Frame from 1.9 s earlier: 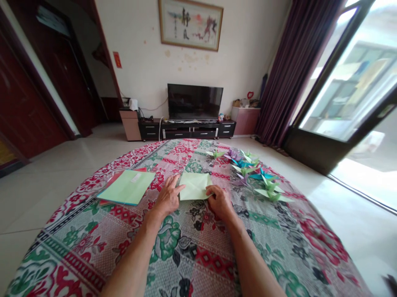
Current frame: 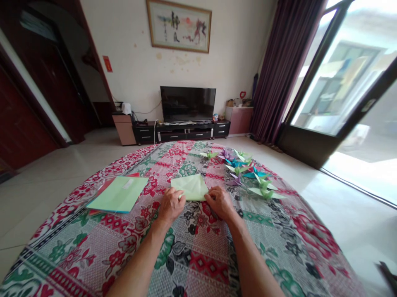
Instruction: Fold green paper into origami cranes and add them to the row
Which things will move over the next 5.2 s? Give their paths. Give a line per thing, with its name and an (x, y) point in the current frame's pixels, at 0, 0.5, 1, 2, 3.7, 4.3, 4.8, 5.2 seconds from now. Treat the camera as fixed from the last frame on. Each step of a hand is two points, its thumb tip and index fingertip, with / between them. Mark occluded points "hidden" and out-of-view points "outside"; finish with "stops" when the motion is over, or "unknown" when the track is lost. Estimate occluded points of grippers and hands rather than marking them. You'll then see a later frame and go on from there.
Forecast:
left hand: (183, 194)/(184, 192) (177, 187)/(181, 186) (178, 185)/(183, 184) (189, 191)/(188, 192) (194, 202)/(188, 187) (191, 197)/(189, 187) (190, 197)/(190, 187) (186, 192)/(188, 187)
right hand: (207, 194)/(207, 201) (194, 202)/(196, 206) (199, 203)/(199, 208) (198, 203)/(198, 206) (212, 210)/(201, 213) (200, 207)/(201, 213) (195, 201)/(197, 204) (193, 201)/(190, 201)

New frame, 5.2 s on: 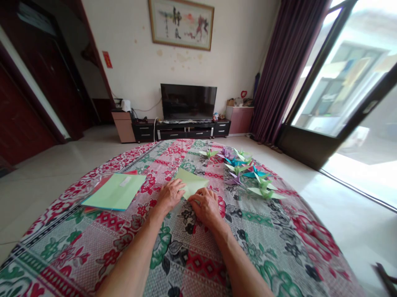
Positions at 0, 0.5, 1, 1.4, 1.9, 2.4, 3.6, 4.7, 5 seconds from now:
left hand: (184, 190)/(186, 185) (170, 178)/(173, 173) (187, 196)/(193, 191) (183, 193)/(187, 190) (183, 193)/(188, 191) (175, 197)/(186, 196) (186, 201)/(194, 193) (185, 204)/(190, 203) (184, 204)/(189, 203)
right hand: (191, 200)/(188, 200) (191, 200)/(188, 200) (204, 195)/(197, 190) (211, 199)/(199, 196) (206, 199)/(200, 200) (204, 186)/(201, 188) (197, 180)/(193, 177) stops

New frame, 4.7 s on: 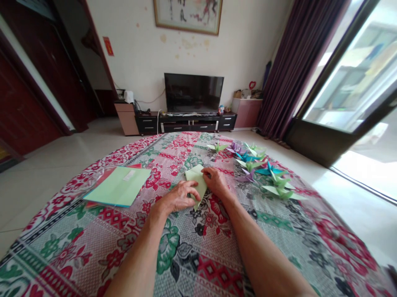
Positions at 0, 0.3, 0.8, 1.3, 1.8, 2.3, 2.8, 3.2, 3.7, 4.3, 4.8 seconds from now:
left hand: (194, 202)/(199, 201) (192, 202)/(197, 201) (192, 201)/(197, 200) (191, 202)/(198, 200) (191, 202)/(198, 200) (191, 201)/(198, 200) (191, 202)/(197, 200) (191, 201)/(197, 200) (195, 188)/(201, 183) (195, 187)/(200, 180) (195, 187)/(203, 183)
right hand: (205, 175)/(201, 172) (204, 174)/(200, 171) (205, 173)/(200, 171) (204, 173)/(200, 171) (205, 173)/(200, 172) (204, 174)/(200, 176) (204, 174)/(199, 176) (204, 174)/(199, 176) (205, 173)/(200, 169) (204, 173)/(199, 170) (204, 183)/(203, 184)

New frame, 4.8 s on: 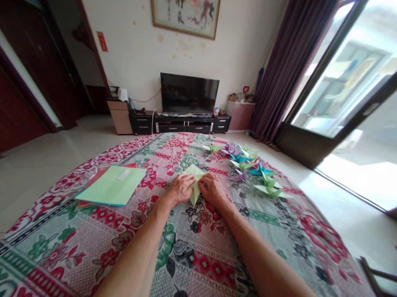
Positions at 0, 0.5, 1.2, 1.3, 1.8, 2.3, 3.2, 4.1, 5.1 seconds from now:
right hand: (200, 182)/(198, 184) (199, 190)/(197, 186) (194, 196)/(197, 183) (194, 198)/(197, 183) (201, 203)/(194, 199) (201, 210)/(192, 209) (197, 210)/(192, 212) (207, 210)/(193, 209) (205, 182)/(202, 181)

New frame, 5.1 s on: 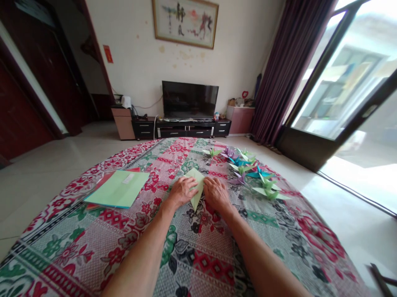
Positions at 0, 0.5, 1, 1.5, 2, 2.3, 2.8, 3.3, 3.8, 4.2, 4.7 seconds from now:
light green origami sheet: (197, 186) (195, 185) (199, 186) (198, 184) (192, 176) stops
left hand: (196, 190)/(199, 184) (183, 180)/(189, 169) (182, 187)/(189, 179) (178, 193)/(190, 188) (186, 188)/(192, 187) (178, 189)/(185, 185) (179, 187)/(185, 186) (182, 182)/(184, 171) (190, 185)/(190, 185) (193, 190)/(191, 183) (189, 184)/(190, 186)
right hand: (205, 185)/(202, 184) (197, 189)/(203, 174) (212, 192)/(209, 170) (214, 186)/(209, 172) (196, 193)/(191, 183) (205, 194)/(198, 194) (201, 196)/(193, 191) (194, 191)/(195, 198) (195, 190)/(196, 196) (205, 200)/(209, 204) (195, 194)/(194, 199)

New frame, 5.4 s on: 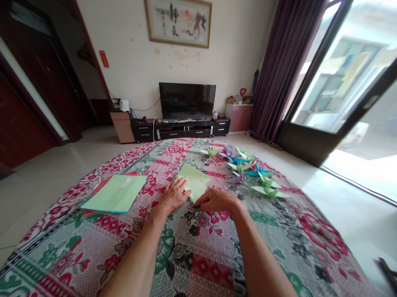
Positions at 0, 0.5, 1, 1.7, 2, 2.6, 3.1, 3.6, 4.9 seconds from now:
left hand: (189, 191)/(189, 182) (192, 195)/(188, 181) (196, 199)/(188, 180) (196, 201)/(189, 180) unknown
right hand: (206, 208)/(195, 208) (206, 209)/(196, 208) (207, 207)/(198, 209) (200, 194)/(190, 193) (200, 195)/(190, 195) (200, 196)/(190, 194) (197, 197)/(184, 195) (192, 197)/(185, 200) (192, 199)/(186, 201)

